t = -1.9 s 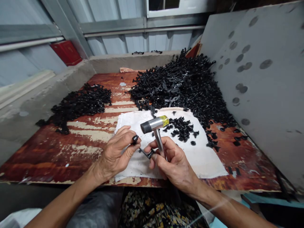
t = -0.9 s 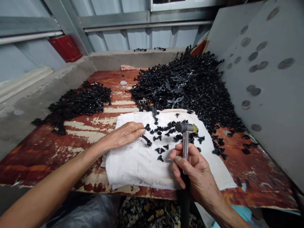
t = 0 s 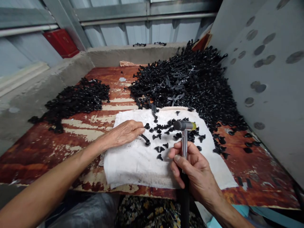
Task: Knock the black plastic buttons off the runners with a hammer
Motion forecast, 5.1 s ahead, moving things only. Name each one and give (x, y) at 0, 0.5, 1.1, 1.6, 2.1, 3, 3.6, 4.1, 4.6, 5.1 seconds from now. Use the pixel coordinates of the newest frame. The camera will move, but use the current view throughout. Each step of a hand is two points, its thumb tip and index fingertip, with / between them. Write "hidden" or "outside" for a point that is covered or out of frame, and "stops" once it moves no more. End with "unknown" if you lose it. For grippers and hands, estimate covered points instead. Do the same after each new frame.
hammer with yellow and black tips: (185, 169) (183, 145) (175, 136) (172, 137) (191, 150) (221, 161) (224, 155) (227, 162) (227, 165) (231, 170)
black plastic runner pieces: (143, 136) (143, 135) (143, 135) (143, 136) (128, 134) hidden hidden hidden hidden hidden
black branched plastic runners: (154, 113) (154, 113) (154, 113) (154, 113) (154, 113) (154, 113) (154, 113) (154, 110) (136, 99) (129, 118)
right hand: (174, 151)/(176, 148) (172, 139)/(165, 122) (171, 136)/(155, 115) (170, 137)/(153, 117) (181, 132)/(178, 114) (221, 138)/(217, 128) (224, 138)/(222, 135) (225, 137)/(225, 131) (228, 140)/(217, 133) (227, 142)/(221, 138)

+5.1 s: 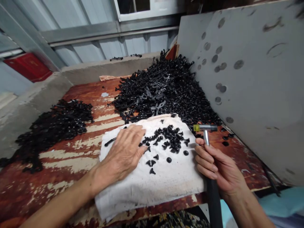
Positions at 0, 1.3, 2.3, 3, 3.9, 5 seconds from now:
left hand: (140, 142)/(143, 131) (138, 170)/(142, 151) (131, 182)/(140, 168) (143, 178)/(152, 162) (150, 158)/(154, 146) (148, 138)/(148, 140)

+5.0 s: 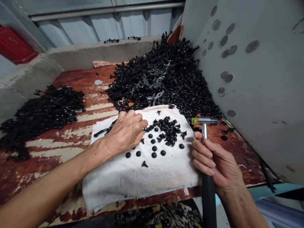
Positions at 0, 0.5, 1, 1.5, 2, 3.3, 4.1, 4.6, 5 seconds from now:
hammer with yellow and black tips: (207, 170) (208, 170) (208, 169) (208, 170) (209, 170) (202, 169) stops
left hand: (142, 129)/(142, 132) (154, 121)/(153, 127) (147, 125)/(151, 128) (156, 133)/(157, 135) (177, 144)/(176, 136) (111, 164)/(118, 156) (122, 139)/(124, 144) (118, 136)/(122, 141) (114, 141)/(122, 143)
right hand: (203, 140)/(198, 137) (204, 140)/(199, 137) (205, 141)/(200, 137) (204, 141)/(201, 138) (206, 140)/(200, 137) (197, 144)/(196, 140) stops

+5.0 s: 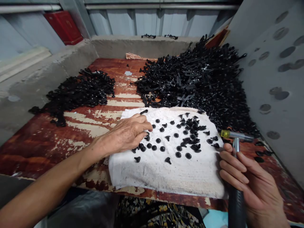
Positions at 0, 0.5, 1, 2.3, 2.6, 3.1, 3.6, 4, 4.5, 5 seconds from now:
left hand: (143, 130)/(148, 134) (143, 125)/(146, 130) (150, 131)/(149, 138) (163, 126)/(164, 131) (162, 126)/(163, 129) (144, 129)/(153, 133) (137, 131)/(138, 136) (132, 135)/(133, 140) (131, 138)/(134, 143) (134, 136)/(137, 142)

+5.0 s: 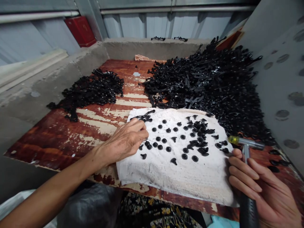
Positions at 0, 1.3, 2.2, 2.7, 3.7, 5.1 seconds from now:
hammer with yellow and black tips: (247, 187) (247, 189) (248, 190) (248, 190) (247, 181) (246, 196)
black branched plastic runners: (143, 117) (143, 117) (143, 117) (143, 117) (147, 115) (114, 134)
left hand: (141, 135)/(144, 141) (146, 137)/(144, 144) (134, 146)/(136, 153) (135, 156)/(142, 159) (143, 116)/(146, 116) (123, 135)/(119, 130)
right hand: (245, 162)/(241, 155) (245, 163)/(242, 156) (244, 163)/(242, 155) (245, 163)/(242, 156) (245, 160)/(241, 155) (253, 171)/(246, 161)

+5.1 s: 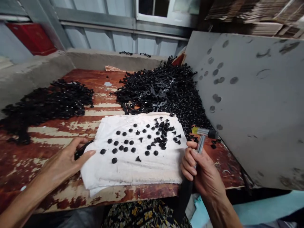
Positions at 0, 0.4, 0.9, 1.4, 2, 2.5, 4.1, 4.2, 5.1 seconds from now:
hammer with yellow and black tips: (191, 170) (186, 171) (185, 168) (185, 172) (185, 173) (185, 172) hidden (149, 176) (139, 161)
black branched plastic runners: (82, 149) (78, 153) (57, 160) (66, 162) (78, 162) (82, 162) (89, 157) stops
left hand: (93, 148)/(88, 143) (93, 152)/(88, 147) (78, 148)/(77, 149) (80, 154)/(81, 148) (92, 157)/(85, 153) (97, 154)/(90, 155) (99, 152)/(91, 154) (98, 152)/(91, 154) (98, 152)/(93, 153)
right hand: (192, 151)/(190, 145) (186, 152)/(185, 147) (177, 155)/(178, 148) stops

